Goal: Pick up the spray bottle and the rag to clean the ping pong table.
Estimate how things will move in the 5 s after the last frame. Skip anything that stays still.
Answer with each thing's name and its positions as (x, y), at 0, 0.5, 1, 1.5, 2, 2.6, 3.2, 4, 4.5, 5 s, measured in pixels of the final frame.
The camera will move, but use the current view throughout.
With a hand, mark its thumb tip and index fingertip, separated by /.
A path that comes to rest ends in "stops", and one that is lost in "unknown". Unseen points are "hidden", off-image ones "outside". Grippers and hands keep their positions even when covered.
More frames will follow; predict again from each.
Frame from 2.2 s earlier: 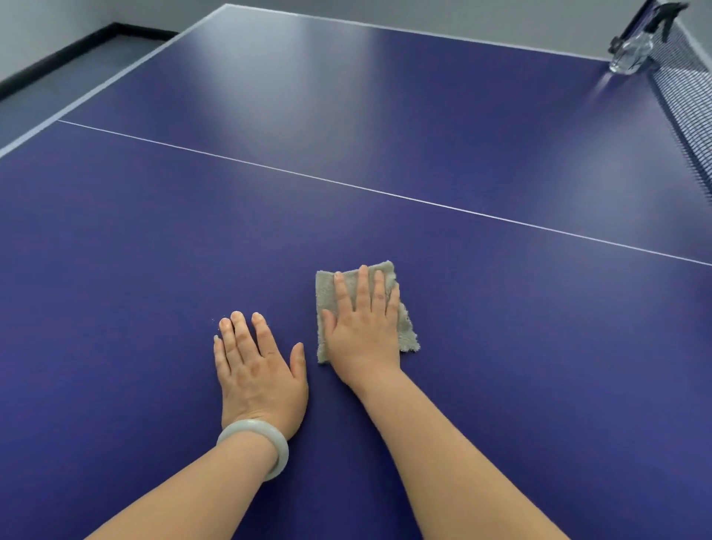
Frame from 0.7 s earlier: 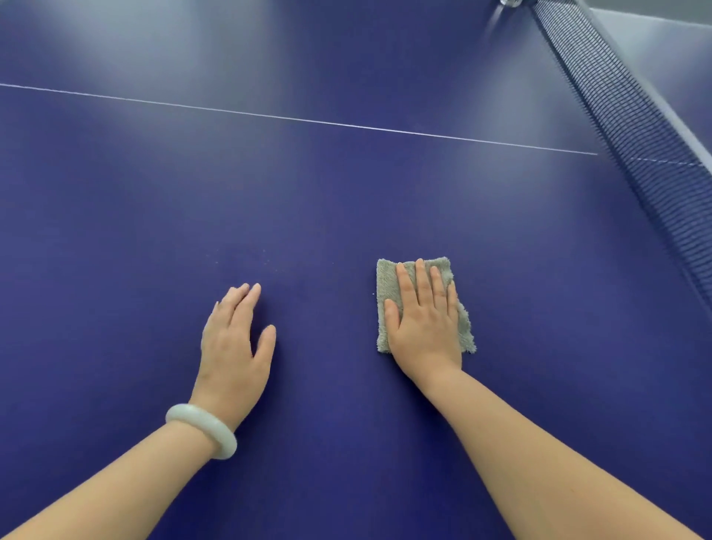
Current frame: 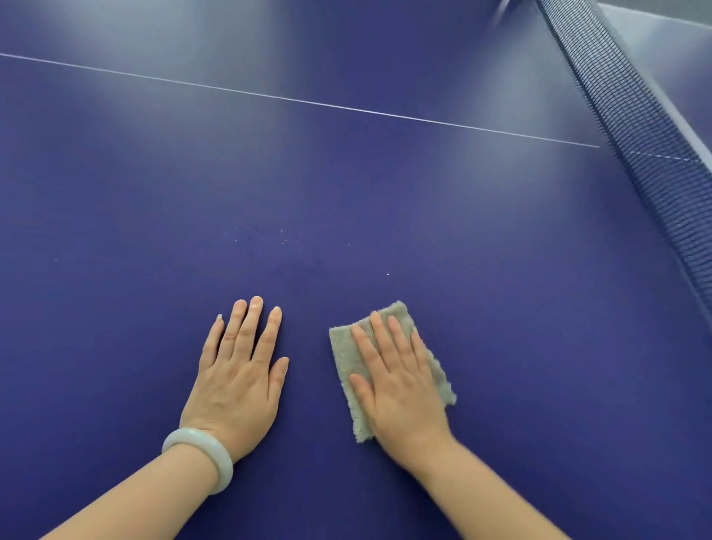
gray cleaning rag: (389, 369) (374, 373) (358, 309) (359, 309) (253, 236) (207, 205) (281, 325) (225, 326) (55, 284) (223, 276)
left hand: (279, 357)/(267, 314) (278, 357)/(268, 315) (278, 355)/(270, 313) (108, 286)/(75, 255) (103, 283)/(83, 260) (98, 282)/(75, 255) (104, 286)/(79, 257) outside outside outside
right hand: (357, 371)/(360, 326) (345, 374)/(347, 327) (329, 311)/(330, 272) (332, 309)/(339, 273) (218, 224)/(244, 190) (171, 204)/(175, 169) (240, 318)/(276, 290) (187, 326)/(213, 281) (8, 306)/outside (186, 269)/(214, 234)

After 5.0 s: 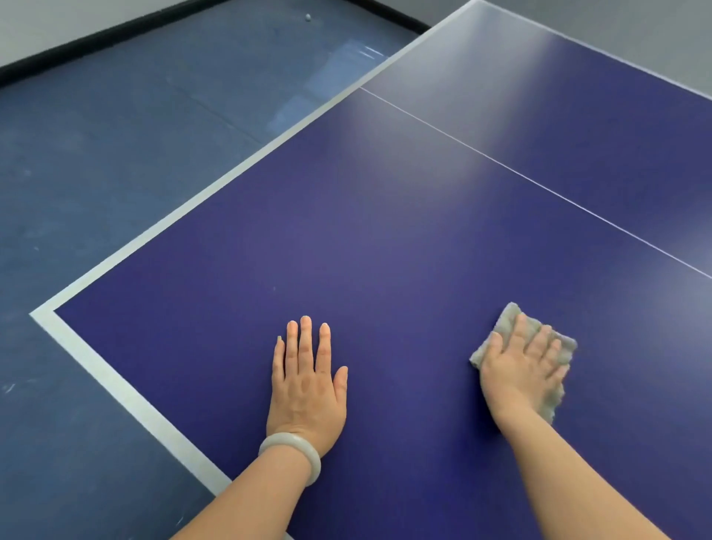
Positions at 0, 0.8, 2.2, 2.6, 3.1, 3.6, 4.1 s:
gray cleaning rag: (525, 359) (502, 474) outside outside outside outside outside
left hand: (339, 367)/(317, 329) (318, 409)/(286, 362) outside/(467, 470) outside outside outside outside
right hand: (500, 338)/(527, 319) (473, 449)/(498, 411) outside outside outside outside outside

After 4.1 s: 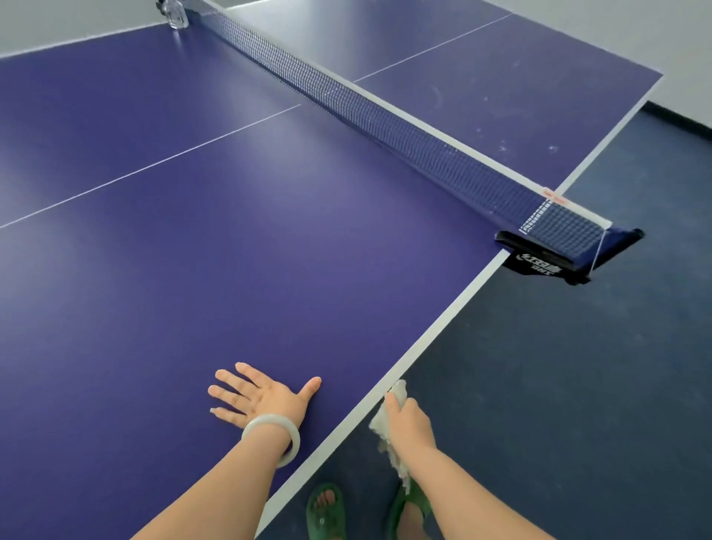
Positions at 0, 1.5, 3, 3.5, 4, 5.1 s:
gray cleaning rag: (392, 428) outside (581, 160) (537, 183) (529, 180) (515, 209)
left hand: (319, 374)/(237, 365) outside/(680, 306) (579, 195)/(558, 201) (546, 202)/(527, 209) (525, 170)/(506, 170) (513, 202)/(496, 204)
right hand: (395, 391)/(397, 407) outside (587, 163)/(578, 159) (540, 178)/(516, 169) (526, 161)/(505, 155) (530, 166)/(505, 168)

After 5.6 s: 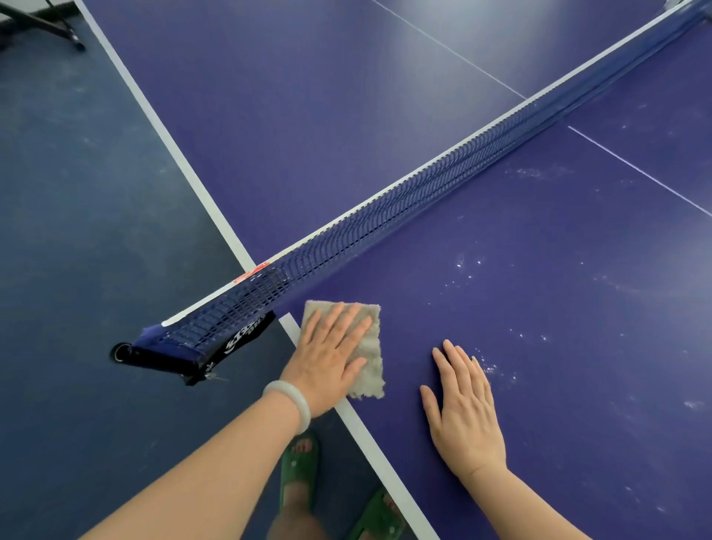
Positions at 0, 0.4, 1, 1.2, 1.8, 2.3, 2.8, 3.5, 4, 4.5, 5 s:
gray cleaning rag: (345, 346) (376, 329) (367, 337) (358, 403) (393, 381) (406, 377) (445, 298) (461, 239) (419, 252) (465, 251) (487, 345)
left hand: (358, 355)/(361, 315) (395, 333)/(389, 293) (388, 341)/(377, 302) (374, 412)/(374, 365) (421, 386)/(415, 341) (358, 323)/(344, 290) (357, 319)/(342, 293) (357, 321)/(342, 290) stops
right hand: (426, 385)/(438, 349) (425, 384)/(438, 350) (427, 384)/(439, 349) (428, 385)/(439, 351) (434, 384)/(437, 350) (397, 372)/(396, 334) (431, 300)/(432, 268) (441, 234)/(453, 212) (399, 251)/(399, 225) (449, 246)/(456, 223) (472, 343)/(483, 312)

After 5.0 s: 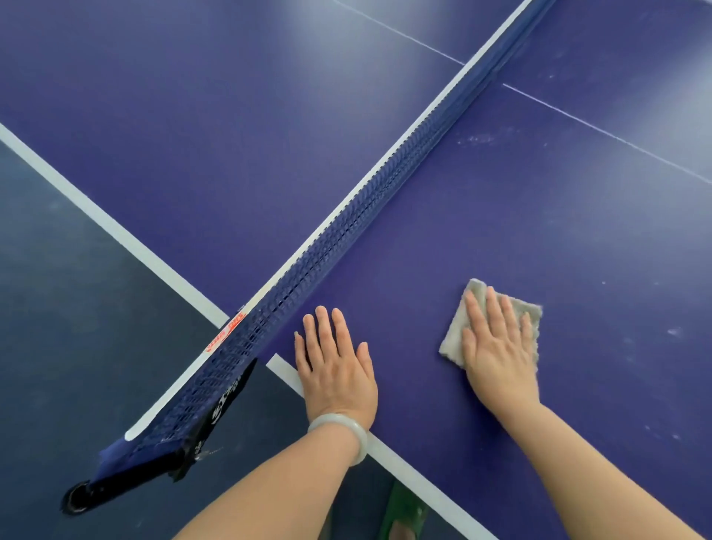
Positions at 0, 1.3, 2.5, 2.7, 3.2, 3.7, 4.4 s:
gray cleaning rag: (493, 328) (440, 416) (470, 396) (450, 452) (523, 518) (540, 474) (576, 369)
left hand: (358, 347)/(330, 317) (364, 350)/(335, 314) (338, 336)/(336, 297) (341, 337)/(333, 298) (439, 375)/(418, 316) (472, 386)/(439, 326) (466, 380)/(435, 327)
right hand: (478, 330)/(479, 295) (416, 410)/(436, 369) (446, 381)/(480, 353) (419, 451)/(433, 403) (490, 512)/(492, 458) (505, 468)/(514, 419) (549, 371)/(552, 330)

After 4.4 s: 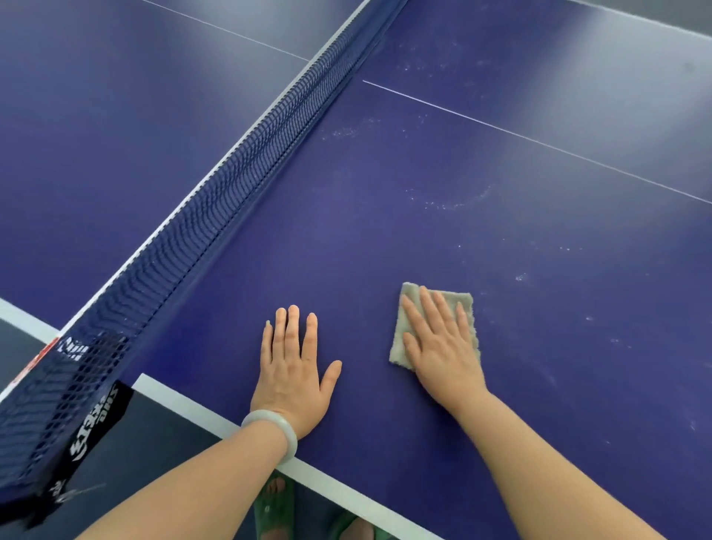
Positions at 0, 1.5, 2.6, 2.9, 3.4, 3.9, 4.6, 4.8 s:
gray cleaning rag: (435, 327) (400, 306) (405, 244) (391, 197) (324, 193) (409, 190) (342, 150) (338, 128)
left hand: (334, 359)/(306, 316) (334, 368)/(304, 328) (303, 238)/(283, 217) (304, 241)/(283, 219) (304, 243)/(284, 224) (309, 240)/(295, 229) (324, 187)/(308, 163) (325, 194)/(308, 182)
right hand: (413, 334)/(413, 297) (377, 309)/(387, 277) (389, 240)/(403, 213) (377, 200)/(378, 173) (306, 198)/(296, 175) (394, 191)/(402, 167) (326, 154)/(319, 130) (318, 128)/(318, 111)

